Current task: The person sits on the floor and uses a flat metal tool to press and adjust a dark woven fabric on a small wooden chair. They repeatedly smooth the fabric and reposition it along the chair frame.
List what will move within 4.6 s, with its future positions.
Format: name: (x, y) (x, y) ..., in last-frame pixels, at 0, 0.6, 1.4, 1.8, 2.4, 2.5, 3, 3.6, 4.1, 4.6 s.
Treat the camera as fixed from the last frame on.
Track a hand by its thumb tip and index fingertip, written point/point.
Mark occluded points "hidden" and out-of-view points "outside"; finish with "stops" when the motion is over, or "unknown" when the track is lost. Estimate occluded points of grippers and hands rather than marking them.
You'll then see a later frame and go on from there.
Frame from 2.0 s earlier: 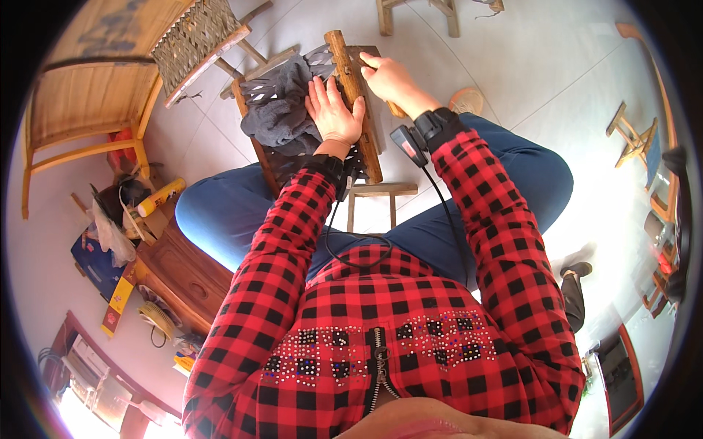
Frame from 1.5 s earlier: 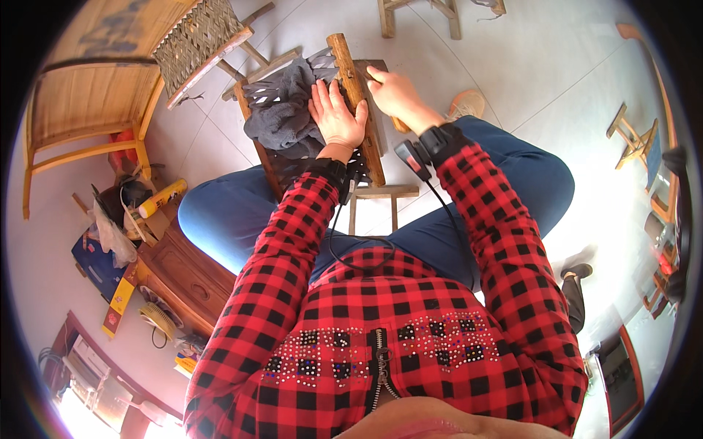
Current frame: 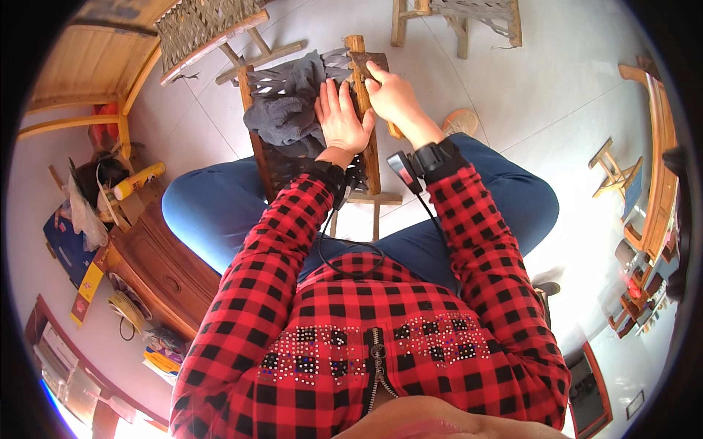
metal scraper with yellow wooden handle: (379, 88) (400, 71) (448, 57) (464, 107) (456, 107) (454, 106) (436, 78) (421, 50) (416, 68) (413, 73)
dark grey cloth: (287, 108) (287, 108) (291, 94) (341, 52) (340, 113) (338, 137) (331, 113) (273, 136) (289, 135) (289, 135)
wooden stool with dark woven seat: (312, 125) (310, 125) (310, 129) (310, 129) (310, 129) (310, 129) (310, 129) (310, 129) (316, 130) (322, 143)
left hand: (371, 112)/(343, 83) (371, 108)/(342, 81) (296, 80)/(287, 81) (350, 68)/(353, 46) (338, 150)/(351, 145) (346, 176)/(360, 171) (312, 121)/(318, 105) (291, 118)/(278, 107) (333, 85)/(316, 64) (384, 119)/(356, 89)
right hand: (370, 77)/(370, 61) (389, 62)/(390, 49) (435, 41)/(442, 14) (463, 31)/(469, 6) (447, 29)/(451, 6) (445, 32)/(447, 7) (423, 33)/(427, 11) (403, 32)/(406, 4) (403, 59)/(400, 37) (403, 65)/(398, 46)

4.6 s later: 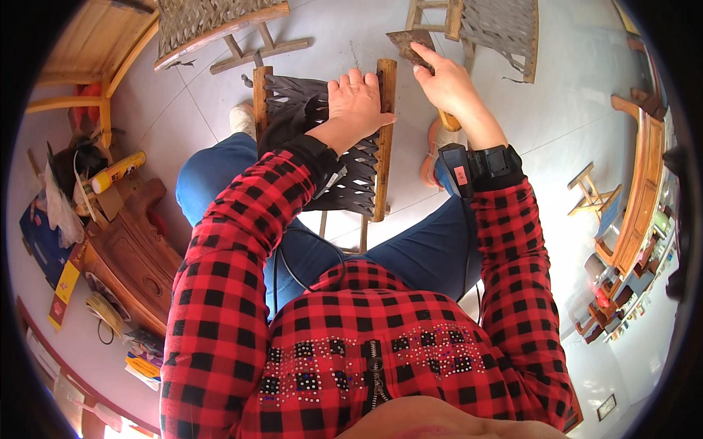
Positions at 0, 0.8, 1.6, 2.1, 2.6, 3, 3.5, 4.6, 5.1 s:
metal scraper with yellow wooden handle: (426, 75) (430, 81) (426, 88) (428, 88) (430, 89) (435, 88) (435, 82) (430, 87) (433, 92)
wooden stool with dark woven seat: (325, 138) (326, 134) (326, 139) (331, 138) (333, 139) (321, 128) (322, 134) (358, 140) (367, 139)
left hand: (390, 119)/(363, 85) (388, 127)/(375, 77) (384, 133)/(364, 92) (392, 140)/(379, 90) (395, 145)/(385, 91) (388, 117)/(374, 67) (387, 117)/(375, 70) (420, 158)/(421, 119) (425, 160)/(429, 118)
right hand: (418, 66)/(414, 46) (420, 76)/(418, 54) (417, 83)/(414, 62) unknown

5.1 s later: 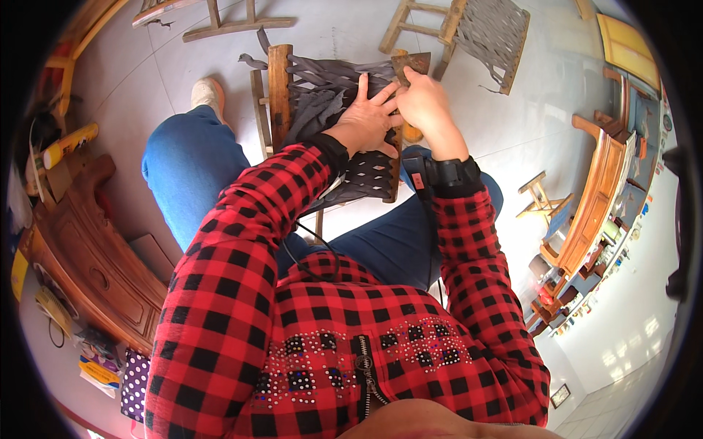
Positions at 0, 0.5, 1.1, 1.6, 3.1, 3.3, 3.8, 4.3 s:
metal scraper with yellow wooden handle: (412, 90) (410, 89) (423, 87) (429, 79) (373, 110) stops
dark grey cloth: (317, 115) (317, 115) (317, 115) (317, 115) (339, 94) (337, 96) (346, 93) (342, 94)
wooden stool with dark woven seat: (337, 127) (338, 126) (338, 125) (331, 125) (300, 131) stops
right hand: (401, 90)/(409, 70) (403, 95)/(409, 70) (408, 87)/(419, 72) (423, 74)/(431, 50) (354, 126)/(365, 118) stops

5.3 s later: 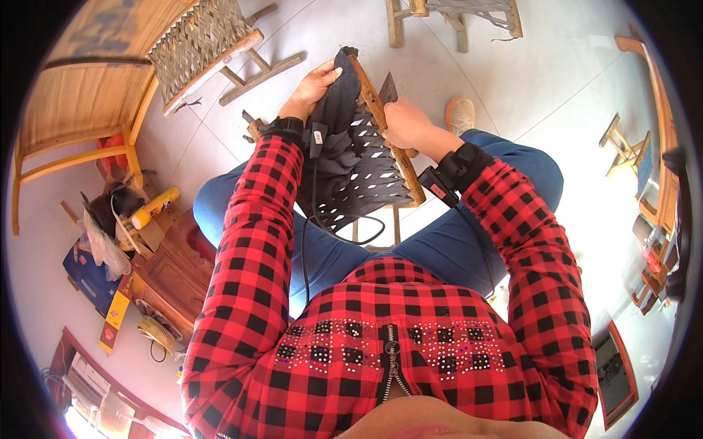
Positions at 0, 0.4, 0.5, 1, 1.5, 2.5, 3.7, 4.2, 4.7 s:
metal scraper with yellow wooden handle: (394, 109) (394, 109) (394, 109) (395, 108) (395, 108) (393, 81) (389, 81) (401, 55) (404, 71)
dark grey cloth: (334, 113) (334, 114) (334, 114) (333, 117) (335, 115) (325, 133) (340, 129) (333, 130) (328, 130)
left hand: (340, 68)/(347, 61) (339, 66)/(347, 62) (340, 66)/(349, 62) (330, 72)/(335, 71) (336, 71)/(340, 71) (394, 129)/(385, 96) (410, 126)/(401, 114) (403, 125)/(400, 96) (393, 115)/(376, 86)
right hand: (392, 130)/(392, 122) (391, 130)/(392, 121) (392, 130)/(392, 122) (388, 132)/(394, 121) (388, 132)/(394, 120) (387, 85)/(382, 65) (380, 90)/(386, 84) (389, 59)/(386, 38) (394, 75)/(390, 55)

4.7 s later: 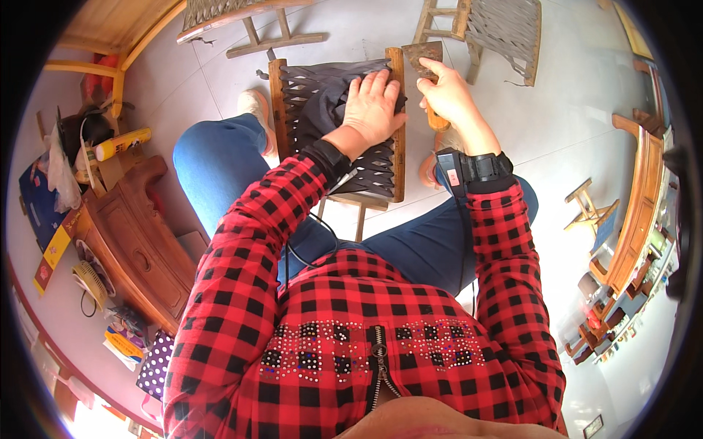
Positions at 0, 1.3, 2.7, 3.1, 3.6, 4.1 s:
metal scraper with yellow wooden handle: (428, 80) (417, 105) (399, 117) stops
dark grey cloth: (333, 110) (355, 92) (334, 98) (332, 100) (335, 99) (336, 95)
left hand: (400, 116)/(395, 84) (381, 82)/(389, 67) (366, 98)/(371, 87) (364, 99)/(363, 94) (366, 98)/(367, 87) (351, 77)/(351, 71)
right hand: (420, 80)/(420, 62) (400, 105)/(408, 98) (374, 123)/(391, 118) stops

